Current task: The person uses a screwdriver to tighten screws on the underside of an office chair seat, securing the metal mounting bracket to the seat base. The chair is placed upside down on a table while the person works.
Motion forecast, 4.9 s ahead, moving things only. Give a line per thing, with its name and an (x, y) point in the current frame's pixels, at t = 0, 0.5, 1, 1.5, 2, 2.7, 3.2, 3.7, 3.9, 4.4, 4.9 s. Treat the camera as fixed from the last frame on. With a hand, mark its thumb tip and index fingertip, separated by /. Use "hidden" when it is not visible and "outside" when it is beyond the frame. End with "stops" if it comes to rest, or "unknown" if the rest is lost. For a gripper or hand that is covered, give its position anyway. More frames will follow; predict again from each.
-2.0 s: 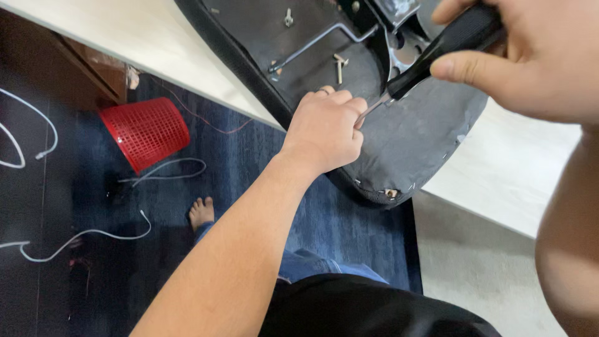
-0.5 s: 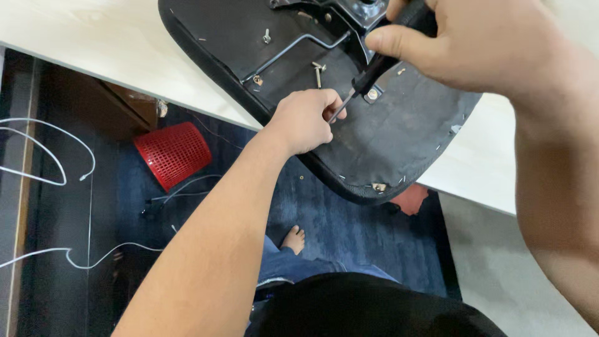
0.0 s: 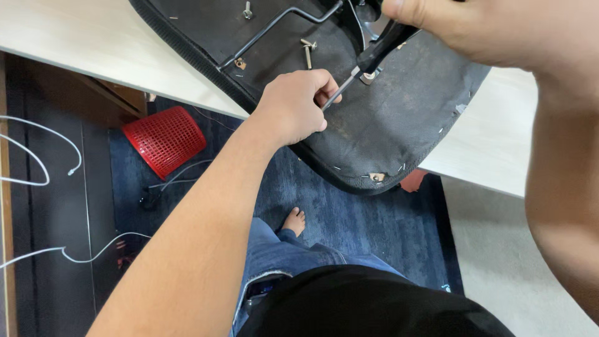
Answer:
black-handled screwdriver: (376, 54) (364, 52) (354, 39) (342, 43) (338, 45) (341, 50) (341, 55) (338, 56) (336, 49) stops
left hand: (320, 126)/(333, 102) (315, 115)/(332, 107) (316, 113)/(328, 110) (314, 121)/(326, 118) (312, 128)/(323, 128) (314, 130)/(325, 131) (320, 143)/(325, 135) (316, 142)/(325, 135) (314, 140)/(324, 135) (312, 132)/(323, 134) (320, 121)/(321, 130)
right hand: (394, 2)/(401, 10) outside/(394, 6) (363, 14)/outside (348, 29)/outside (343, 32)/outside (334, 15)/outside (326, 26)/outside (319, 18)/outside (333, 33)/outside (335, 40)/outside (336, 40)/(325, 6)

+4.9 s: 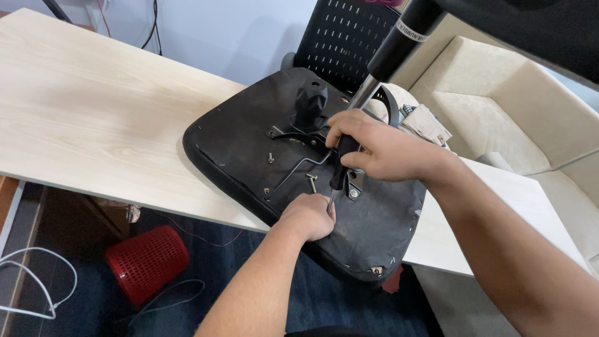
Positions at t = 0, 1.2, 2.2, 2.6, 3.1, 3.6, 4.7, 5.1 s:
black-handled screwdriver: (340, 170) (351, 172) (354, 179) (347, 178) (351, 172) (361, 179) (349, 184) (349, 186)
left hand: (328, 213)/(329, 219) (330, 218)/(332, 220) (331, 219)/(331, 223) (334, 214)/(333, 218) (331, 219)/(332, 223) (329, 221)/(332, 222) (352, 213)/(337, 196) (358, 203)/(345, 184)
right hand: (341, 164)/(331, 147) (354, 155)/(367, 148) (356, 163)/(372, 158) (345, 162)/(352, 152) (348, 158)/(361, 151) (359, 163)/(378, 161) (347, 166)/(366, 160) (353, 175)/(361, 164)

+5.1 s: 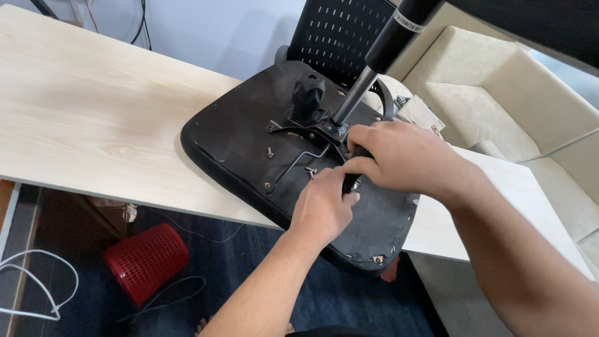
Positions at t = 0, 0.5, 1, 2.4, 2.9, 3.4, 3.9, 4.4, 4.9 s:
black-handled screwdriver: (351, 181) (361, 178) (364, 172) (349, 167) (347, 165) (346, 155) (354, 157) (355, 165) (357, 173)
black swivel chair base: (515, 17) (515, 17) (515, 17) (515, 17) (515, 17) (515, 17) (515, 17) (537, 15) (538, 27)
left hand: (360, 197)/(346, 178) (366, 191)/(358, 171) (365, 194)/(360, 179) (356, 187)/(348, 172) (357, 188)/(348, 170) (350, 180)/(344, 165) (358, 184)/(348, 168) (497, 50)/(470, 116) outside/(579, 140)
right hand: (355, 169)/(363, 157) (363, 168)/(368, 164) (363, 176)/(357, 165) (351, 178)/(341, 164) (345, 173)/(338, 155) (341, 164)/(340, 142) (348, 171)/(346, 150) (354, 164)/(348, 150) (350, 168)/(353, 149)

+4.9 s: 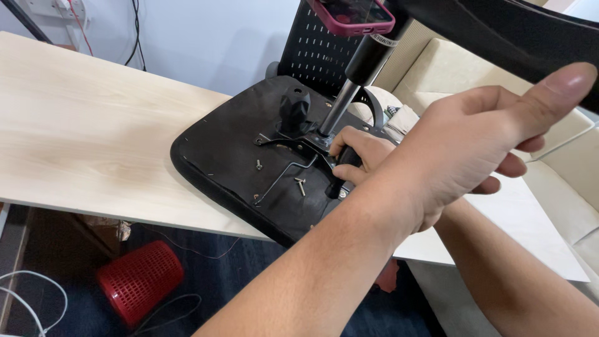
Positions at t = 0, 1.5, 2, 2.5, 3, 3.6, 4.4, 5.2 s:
black-handled screwdriver: (341, 178) (331, 164) (329, 164) (335, 165) (330, 170) (323, 183) (328, 182) (332, 169)
black swivel chair base: (496, 34) (483, 24) (483, 24) (483, 24) (483, 24) (483, 24) hidden hidden
left hand: (550, 93)/(538, 138) (335, 177)/(328, 163) (332, 177)/(325, 162) (336, 178)/(331, 166) (330, 183)/(325, 172) (318, 218)/(320, 215) stops
right hand: (333, 174)/(337, 155) (323, 158)/(330, 146) (318, 153)/(321, 142) (329, 160)/(335, 149) (329, 164)/(329, 149) (314, 169)/(325, 152) (327, 173)/(311, 148) (328, 156)/(329, 129)

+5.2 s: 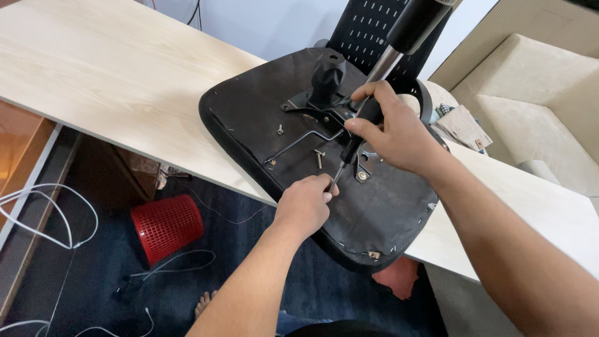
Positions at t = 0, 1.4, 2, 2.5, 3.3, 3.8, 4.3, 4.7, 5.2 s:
black-handled screwdriver: (355, 143) (349, 145) (351, 143) (356, 142) (374, 157) (379, 163) (366, 156) (342, 141) (360, 139)
left hand: (328, 194)/(332, 195) (321, 201)/(332, 192) (318, 205)/(331, 193) (322, 200)/(331, 192) (320, 198)/(330, 191) (324, 199)/(334, 191) (326, 199)/(335, 189) (335, 197)/(337, 191) (371, 161)/(358, 152)
right hand: (353, 127)/(359, 100) (345, 130)/(351, 97) (344, 130)/(358, 103) (353, 127)/(366, 106) (404, 159)/(393, 146) (427, 163)/(413, 150) (408, 143)/(395, 135) (354, 132)/(335, 113) (361, 143)/(347, 126)

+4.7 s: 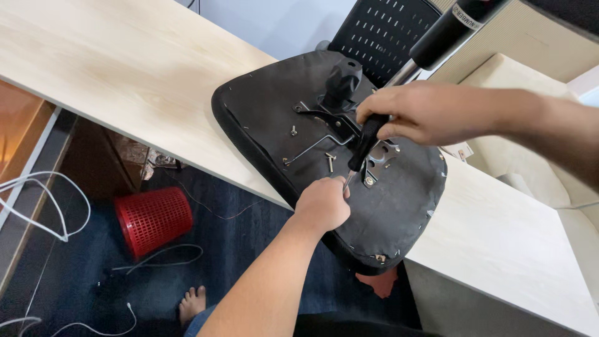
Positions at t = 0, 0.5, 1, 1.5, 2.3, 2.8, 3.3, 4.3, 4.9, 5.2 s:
black-handled screwdriver: (363, 148) (377, 147) (366, 156) (362, 156) (375, 153) (397, 162) (381, 216) (352, 220) (344, 226) (339, 221)
left hand: (344, 200)/(345, 194) (385, 168)/(372, 158) (349, 200)/(348, 202) (345, 206)/(344, 206) (344, 205)/(345, 202) (343, 198)/(354, 183) (317, 164)/(315, 162) (305, 165)/(316, 163) (310, 177)/(316, 174) (305, 178)/(309, 175)
right hand: (376, 140)/(358, 120) (382, 151)/(367, 133) (365, 152)/(359, 129) (355, 148)/(365, 114) (370, 150)/(384, 109) (394, 139)/(416, 121) (344, 170)/(349, 163) (327, 174)/(334, 173) (313, 178)/(315, 181) (313, 169)/(316, 175)

